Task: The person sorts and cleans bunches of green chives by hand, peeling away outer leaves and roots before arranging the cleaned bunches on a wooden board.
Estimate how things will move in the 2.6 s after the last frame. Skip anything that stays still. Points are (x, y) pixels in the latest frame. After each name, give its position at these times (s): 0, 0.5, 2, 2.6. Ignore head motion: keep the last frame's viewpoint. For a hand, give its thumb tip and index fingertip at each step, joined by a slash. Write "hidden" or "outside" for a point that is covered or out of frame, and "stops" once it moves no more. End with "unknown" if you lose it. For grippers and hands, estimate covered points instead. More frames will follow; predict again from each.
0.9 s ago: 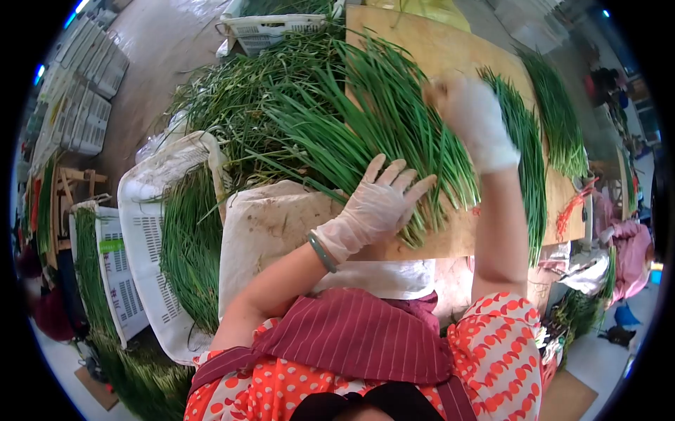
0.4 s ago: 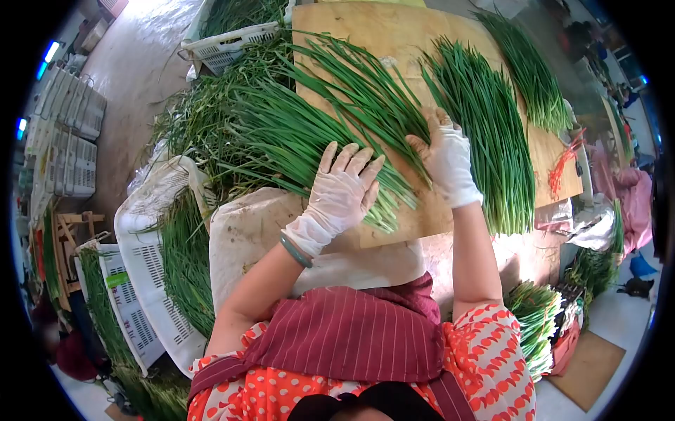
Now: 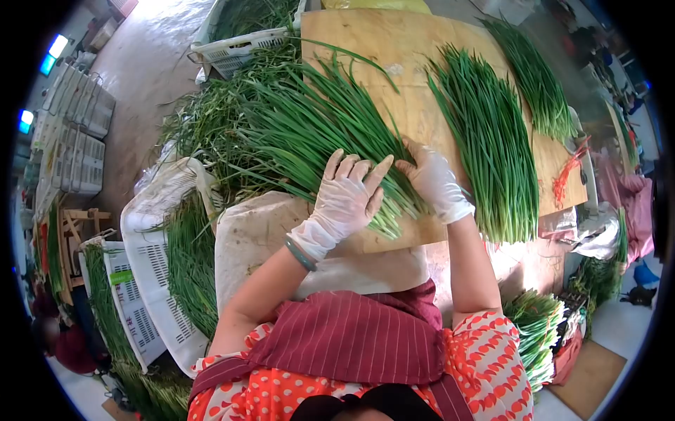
left hand: (374, 192)/(389, 160) (385, 184)/(396, 152) (385, 181)/(404, 156) (385, 183)/(404, 159)
right hand: (399, 162)/(405, 139) (385, 85)/(387, 81) (386, 63)/(391, 56) (418, 124)/(424, 119)

